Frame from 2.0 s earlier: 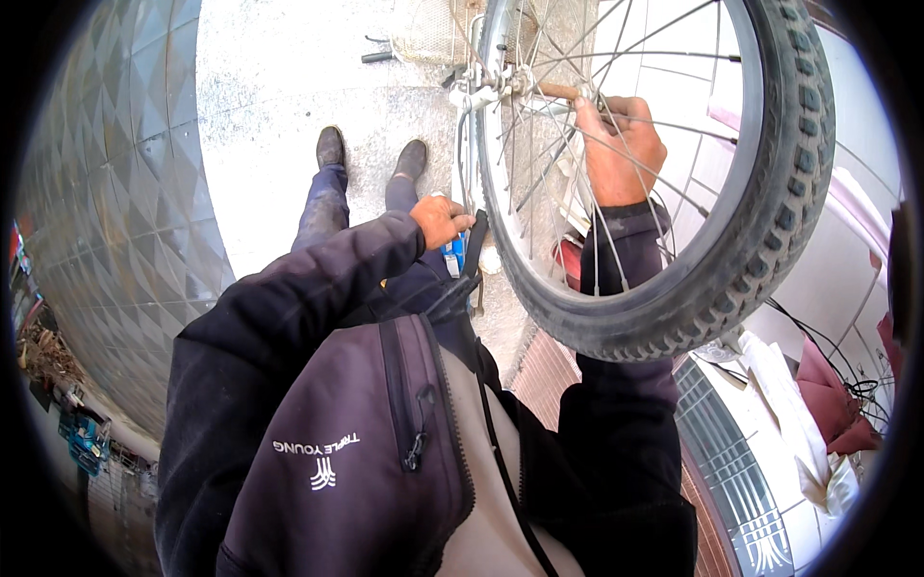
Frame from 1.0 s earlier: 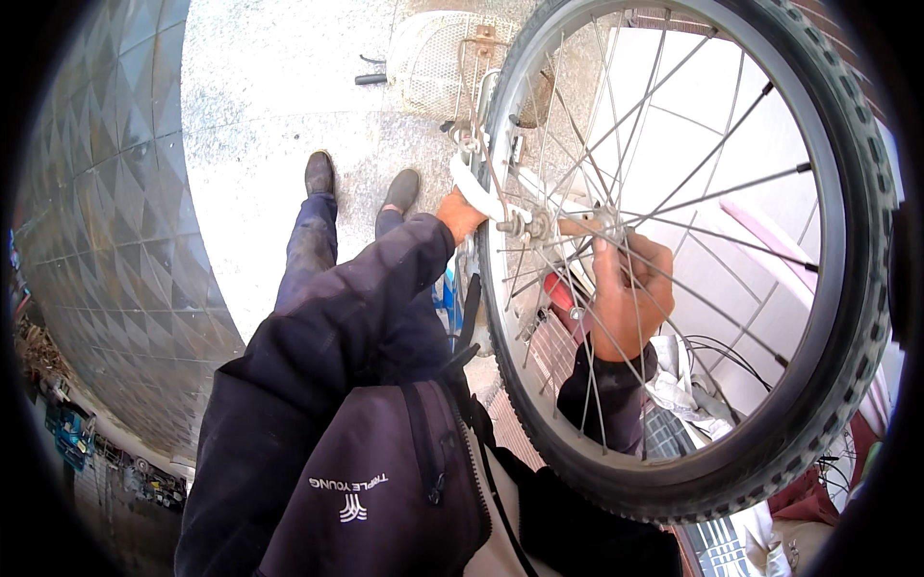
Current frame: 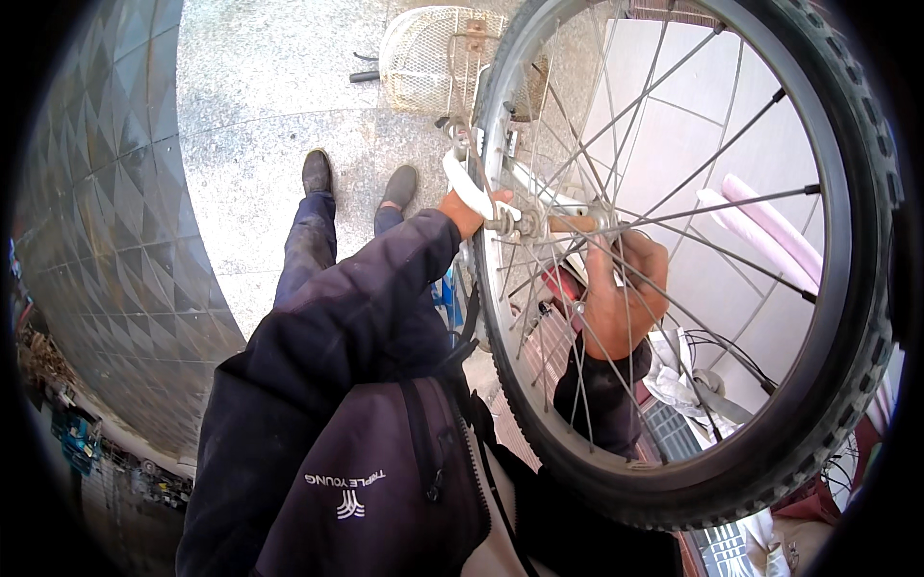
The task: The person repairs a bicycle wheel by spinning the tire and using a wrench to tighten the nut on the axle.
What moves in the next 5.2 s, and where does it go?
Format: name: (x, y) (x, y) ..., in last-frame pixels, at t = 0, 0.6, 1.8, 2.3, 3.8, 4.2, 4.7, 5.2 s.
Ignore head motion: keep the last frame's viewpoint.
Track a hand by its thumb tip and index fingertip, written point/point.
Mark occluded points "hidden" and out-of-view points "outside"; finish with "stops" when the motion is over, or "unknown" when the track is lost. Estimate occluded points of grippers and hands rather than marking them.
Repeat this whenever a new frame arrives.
spoked bicycle wheel with knobby tire: (650, 238) (649, 232) (639, 245) (653, 256) (646, 254) (637, 250) (621, 248) (525, 213)
thin metal fender stay: hidden hidden (463, 290) (465, 291) (474, 274) (472, 271) (469, 272) (462, 259)
left hand: (507, 196)/(492, 176) (488, 187)/(485, 196) (475, 250)/(455, 251) (478, 253)/(462, 248) (487, 250)/(465, 247) (489, 238)/(470, 241) (477, 228)/(456, 232) (461, 212)/(479, 176)
right hand: (594, 241)/(618, 233) (602, 246)/(622, 237) (598, 242)/(623, 236) (592, 246)/(618, 236) (586, 238)/(619, 217) (583, 239)/(615, 217) (575, 247)/(616, 216) (562, 274)/(586, 252)

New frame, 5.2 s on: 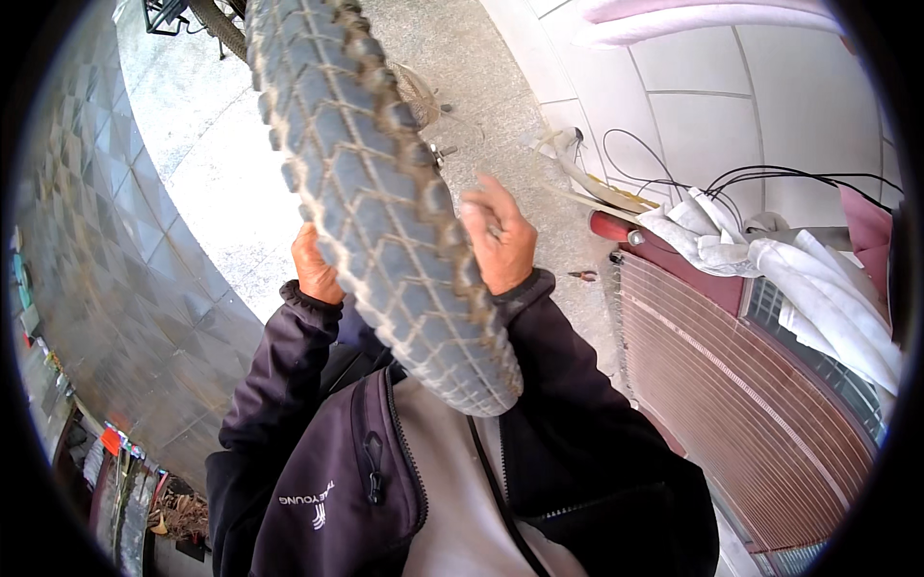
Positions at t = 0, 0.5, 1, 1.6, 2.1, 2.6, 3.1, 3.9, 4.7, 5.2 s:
spoked bicycle wheel with knobby tire: (383, 195) (419, 194) (466, 172) (473, 174) (486, 179) (497, 175) (509, 177) (510, 177) (502, 176) (516, 184)
thin metal fender stay: (383, 252) (384, 248) (382, 244) (376, 226) (378, 226) (377, 227) (375, 222) (373, 213) (372, 214) (368, 205)
left hand: (328, 224)/(336, 197) (354, 219)/(351, 208) (375, 214)/(364, 217) (370, 225)/(354, 230) (321, 216)/(351, 177) (323, 215)/(364, 175) (326, 212)/(367, 174) (341, 192)/(365, 168) (365, 184)/(368, 182) (372, 177)/(374, 172)
right hand: (466, 214)/(478, 184) (461, 352)/(461, 342) (373, 263)/(380, 245) (373, 234)/(374, 226) (369, 236)/(370, 241) (365, 232)/(375, 245) (360, 229)/(372, 243) (361, 231)/(369, 245) (361, 223)/(366, 240) (360, 217)/(366, 234)

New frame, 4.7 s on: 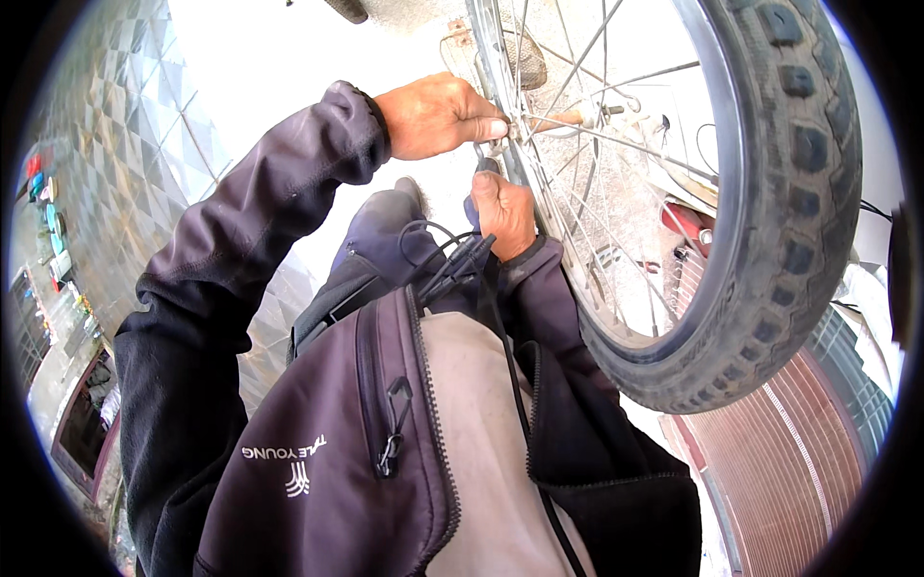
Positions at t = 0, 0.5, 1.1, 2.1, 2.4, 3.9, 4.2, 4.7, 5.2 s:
spoked bicycle wheel with knobby tire: (642, 151) (657, 163) (463, 187) (538, 106) (545, 109) (524, 87) (543, 96) (549, 101) (537, 99)
thin metal fender stay: (487, 167) (485, 157) hidden (492, 197) (498, 198) (517, 180) (532, 192) (535, 193) (539, 196)
left hand: (499, 130)/(493, 130) (511, 124)/(503, 120) (460, 162)/(445, 160) (512, 154)/(480, 152) (515, 146)/(468, 148) (498, 134)/(497, 141) (506, 147)/(493, 134) (494, 172)/(478, 156) (513, 149)/(483, 165)
right hand: (476, 176)/(473, 196) (479, 168)/(474, 189) (486, 208)/(491, 214) (487, 202)/(496, 201) (505, 207)/(515, 204) (589, 218)/(603, 208) (594, 224)/(608, 216) stops

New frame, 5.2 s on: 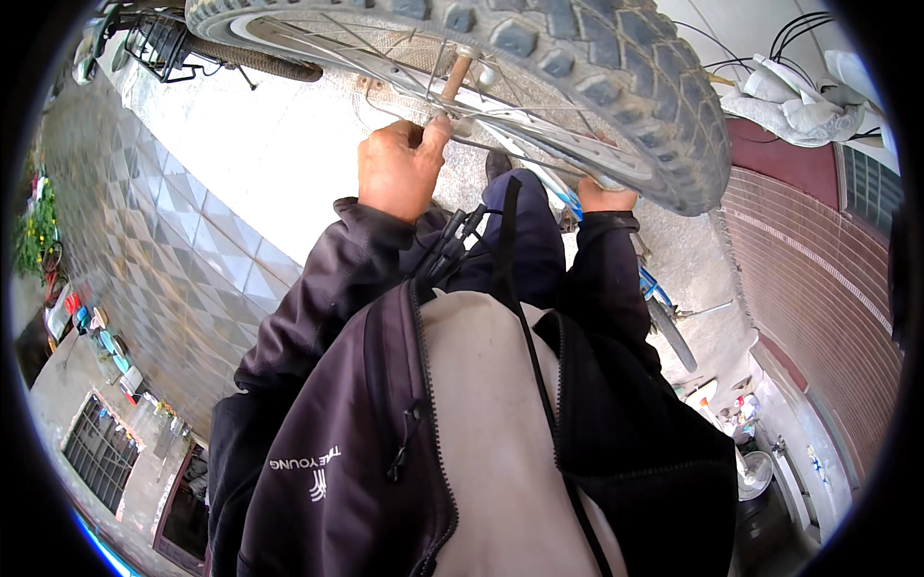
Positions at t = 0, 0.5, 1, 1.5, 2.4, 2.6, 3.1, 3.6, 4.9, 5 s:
spoked bicycle wheel with knobby tire: (469, 72) (472, 73) (484, 76) (489, 74) (408, 170) (421, 154) (460, 103) (455, 133) (432, 156) (430, 159)
thin metal fender stay: (513, 156) (509, 161) (509, 160) (510, 155) (527, 118) (528, 108) (535, 87) (549, 108) (520, 70) (521, 71)
left hand: (444, 120)/(434, 146) (436, 140)/(442, 138) (439, 135)/(437, 140) (434, 131)/(417, 130) (413, 140)/(411, 154) (413, 138)/(415, 148) (420, 137)/(423, 136) (361, 138)/(369, 130) (456, 17)/(476, 24) (452, 25)/(475, 33)
right hand: (590, 167)/(597, 154) (590, 169)/(599, 155) (595, 168)/(595, 158) (594, 172)/(599, 157) (596, 158)/(580, 151) (603, 155)/(585, 151) (617, 157)/(605, 150) (633, 139)/(619, 138) (503, 73)/(496, 71) (501, 75)/(496, 71)

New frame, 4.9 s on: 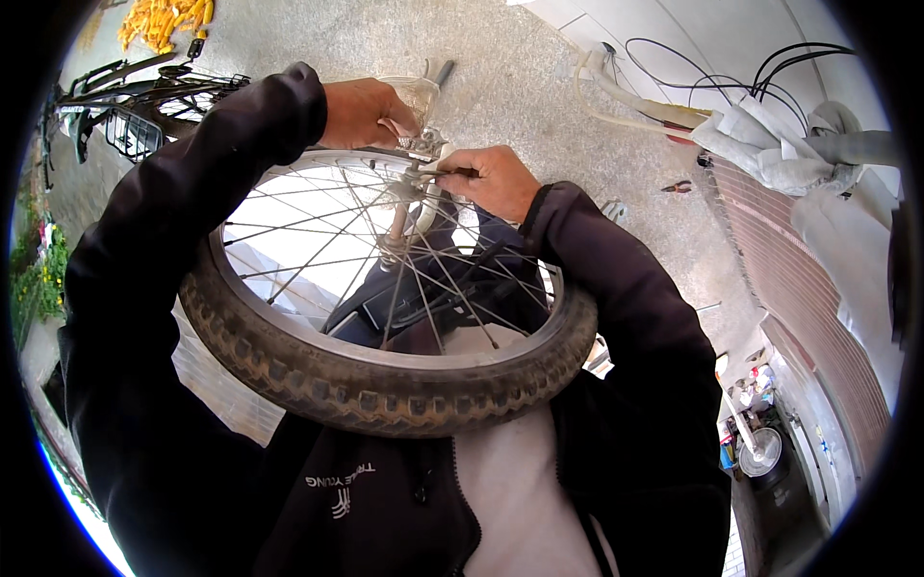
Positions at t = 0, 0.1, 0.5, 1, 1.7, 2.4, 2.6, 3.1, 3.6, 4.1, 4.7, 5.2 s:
left hand: (389, 141)/(413, 132) (388, 148)/(414, 141) (390, 158)/(419, 149) (393, 160)/(416, 150) (393, 168)/(420, 157) (397, 148)/(392, 147) (401, 152)/(394, 148) (393, 155)/(389, 153) (392, 165)/(391, 164) (390, 164)/(391, 166) (376, 182)/(399, 176) (379, 183)/(398, 176)

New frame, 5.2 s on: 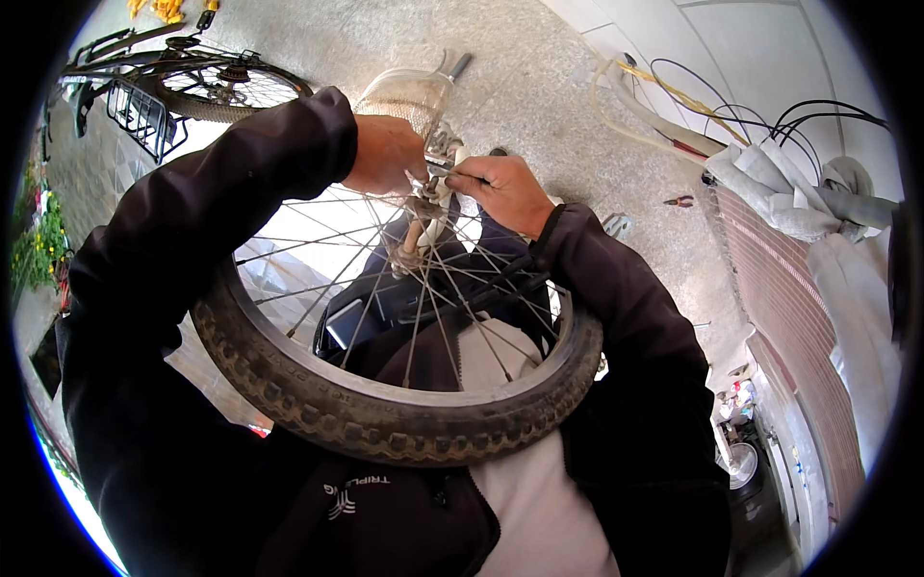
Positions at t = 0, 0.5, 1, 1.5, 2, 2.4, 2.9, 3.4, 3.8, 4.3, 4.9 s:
spoked bicycle wheel with knobby tire: (401, 300) (401, 302) (400, 292) (398, 289) (408, 269) (437, 195) (480, 183) (519, 128) (517, 125) (525, 120) (520, 116)
thin metal fender stay: (474, 177) (466, 192) (469, 202) (474, 201) (490, 180) (490, 262) (490, 262) (487, 256) (491, 256) stops
left hand: (398, 188)/(418, 180) (397, 189)/(414, 182) (406, 194)/(424, 177) (403, 71)/(416, 49) (176, 115)/(188, 79) (224, 281)/(223, 258) (463, 268)/(440, 225) (404, 216)/(434, 198) (401, 209)/(428, 193) (418, 200)/(435, 188) (409, 195)/(434, 185)
right hand: (453, 185)/(456, 181) (448, 196)/(459, 193) (463, 202)/(471, 194) (466, 201)/(469, 185) (482, 203)/(467, 173) (523, 190)/(506, 158) (487, 217)/(483, 148) (491, 115)/(483, 115) (440, 128)/(437, 137) (443, 142)/(429, 147) (440, 128)/(432, 137)

